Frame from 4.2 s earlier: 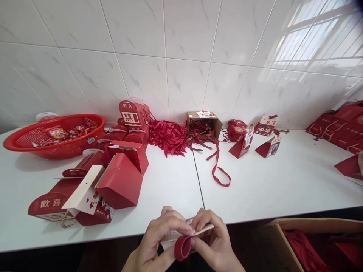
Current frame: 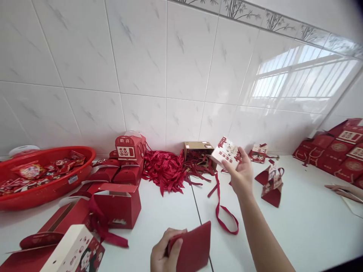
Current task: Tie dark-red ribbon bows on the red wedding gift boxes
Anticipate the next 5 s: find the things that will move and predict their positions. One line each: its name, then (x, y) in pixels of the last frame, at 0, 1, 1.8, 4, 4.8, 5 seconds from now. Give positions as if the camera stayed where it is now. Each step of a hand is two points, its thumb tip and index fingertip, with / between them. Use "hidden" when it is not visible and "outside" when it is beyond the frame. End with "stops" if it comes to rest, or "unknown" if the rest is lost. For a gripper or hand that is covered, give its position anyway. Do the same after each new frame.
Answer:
plain red triangular gift box: (193, 248) (194, 270) outside hidden outside outside
white printed header card: (226, 153) (194, 260) (188, 264) hidden outside hidden
short dark-red ribbon strap with gold stud: hidden hidden hidden (191, 182) outside outside
left hand: (180, 236)/(183, 235) (183, 241)/(183, 236) (181, 249)/(178, 235) unknown
right hand: (224, 161)/(238, 147) (201, 234)/(201, 232) (193, 236)/(196, 237) (196, 180)/(196, 176) outside outside

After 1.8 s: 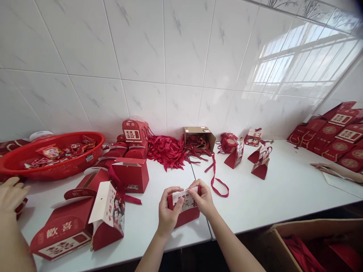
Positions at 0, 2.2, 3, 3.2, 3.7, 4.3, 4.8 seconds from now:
plain red triangular gift box: (185, 209) hidden (180, 221) (181, 224) (191, 223) (189, 212) (191, 210)
white printed header card: (185, 199) hidden (193, 230) (192, 234) (199, 226) (190, 204) (191, 202)
short dark-red ribbon strap with gold stud: hidden (188, 156) (204, 220) (206, 229) (213, 221) (229, 202) (198, 203)
right hand: (189, 189)/(191, 190) (193, 154)/(192, 151) (201, 223)/(200, 217) (202, 229)/(202, 229) (203, 215)/(204, 215) (226, 198)/(225, 196) (196, 201)/(193, 202)

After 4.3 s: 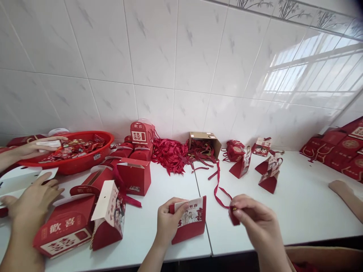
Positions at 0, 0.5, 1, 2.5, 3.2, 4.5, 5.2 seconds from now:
plain red triangular gift box: (189, 221) (192, 219) (191, 217) (194, 221) (193, 221) (196, 225) (195, 229)
white printed header card: (191, 212) (192, 211) (190, 210) (194, 216) (193, 214) (194, 222) (193, 225)
short dark-red ribbon strap with gold stud: (234, 215) (199, 213) (195, 211) (204, 220) (208, 213) (203, 213) (205, 220)
left hand: (188, 203)/(187, 206) (187, 202)/(191, 206) (188, 206)/(191, 206) (193, 214)/(192, 213) (193, 209)/(190, 208) (196, 223)/(195, 220) (197, 228)/(190, 221)
right hand: (230, 210)/(230, 208) (197, 209)/(194, 210) (197, 207)/(195, 207) (214, 230)/(215, 218) (223, 218)/(221, 219) (202, 213)/(198, 211) (199, 217)/(196, 218)

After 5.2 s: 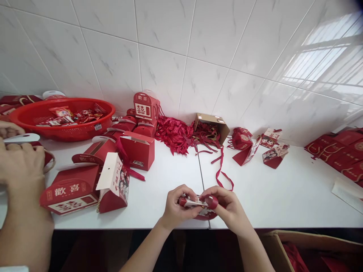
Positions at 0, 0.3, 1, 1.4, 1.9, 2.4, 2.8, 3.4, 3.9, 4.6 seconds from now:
plain red triangular gift box: (200, 209) (201, 209) (200, 209) (200, 211) (198, 211) (200, 207) (204, 204) (205, 200) (228, 187) (280, 161)
white printed header card: (198, 205) (198, 205) (199, 205) (198, 208) (197, 206) (198, 202) (203, 199) (204, 193) (233, 183) (283, 157)
short dark-red ribbon strap with gold stud: (210, 202) (211, 202) (211, 216) (212, 219) (211, 215) (213, 208) (214, 203) (213, 188) (247, 175) (289, 148)
left hand: (201, 207)/(195, 201) (201, 208)/(195, 202) (202, 211)/(200, 201) (203, 214)/(206, 205) (202, 207)/(203, 205) (199, 202)/(201, 201) (200, 197)/(199, 198) (199, 190)/(197, 192) (187, 183)/(183, 177) (201, 156)/(199, 151)
right hand: (206, 199)/(202, 199) (206, 199)/(201, 199) (209, 213)/(206, 208) (209, 217)/(208, 215) (207, 211)/(206, 210) (205, 207)/(206, 206) (206, 201)/(207, 201) (203, 193)/(205, 182) (233, 196)/(236, 184) (234, 198)/(236, 190)

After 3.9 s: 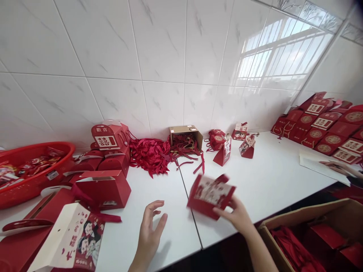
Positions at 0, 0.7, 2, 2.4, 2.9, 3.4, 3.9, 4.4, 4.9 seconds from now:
plain red triangular gift box: (210, 198) (250, 154) stops
white printed header card: (214, 191) (251, 150) stops
red gift box with cartoon couple and cream header: (74, 242) (74, 242) (74, 242) (74, 242) (74, 242) (74, 242) (74, 242) (87, 205) (89, 204)
short dark-red ribbon strap with gold stud: (223, 180) (253, 141) stops
short dark-red ribbon strap: (185, 162) (184, 163) outside (168, 246) outside outside outside outside (185, 254)
left hand: (165, 211)/(162, 205) (182, 171)/(179, 166) (165, 239)/(170, 215) (160, 232)/(161, 229) (171, 266)/(175, 256) outside (162, 253)/(163, 248) (132, 187)/(105, 180) (135, 202)/(98, 194)
right hand: (215, 206)/(218, 191) (222, 204)/(224, 195) (166, 234)/(164, 233) (176, 236)/(176, 235) (172, 263)/(171, 270) outside (170, 265)/(168, 262) (176, 260)/(176, 257) (189, 243)/(188, 241)

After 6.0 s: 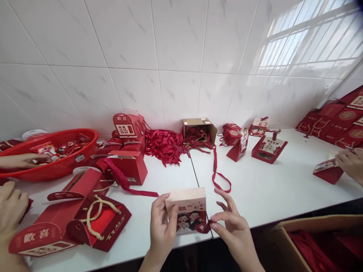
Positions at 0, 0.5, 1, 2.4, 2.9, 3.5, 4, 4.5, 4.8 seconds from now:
red gift box with cartoon couple and cream header: (188, 212) (195, 215) (197, 215) (201, 231) (199, 231) (196, 230) (196, 229) (197, 235) (200, 234)
short dark-red ribbon strap: (208, 226) (198, 221) (198, 218) (183, 245) (184, 238) (185, 251) (188, 250) (192, 239) (195, 223)
left hand: (177, 207)/(170, 196) (186, 208)/(188, 207) (190, 208)/(192, 210) (190, 239)/(194, 233) (189, 232)/(191, 231) (191, 246)/(192, 246) (193, 248)/(193, 248) (196, 237)/(191, 230) (191, 225)/(194, 215)
right hand: (212, 223)/(212, 224) (198, 217)/(194, 216) (200, 210)/(198, 207) (199, 249)/(206, 245) (197, 252)/(206, 245) (198, 245)/(205, 242) (199, 242)/(209, 242) (199, 233)/(208, 234) (201, 226)/(205, 220)

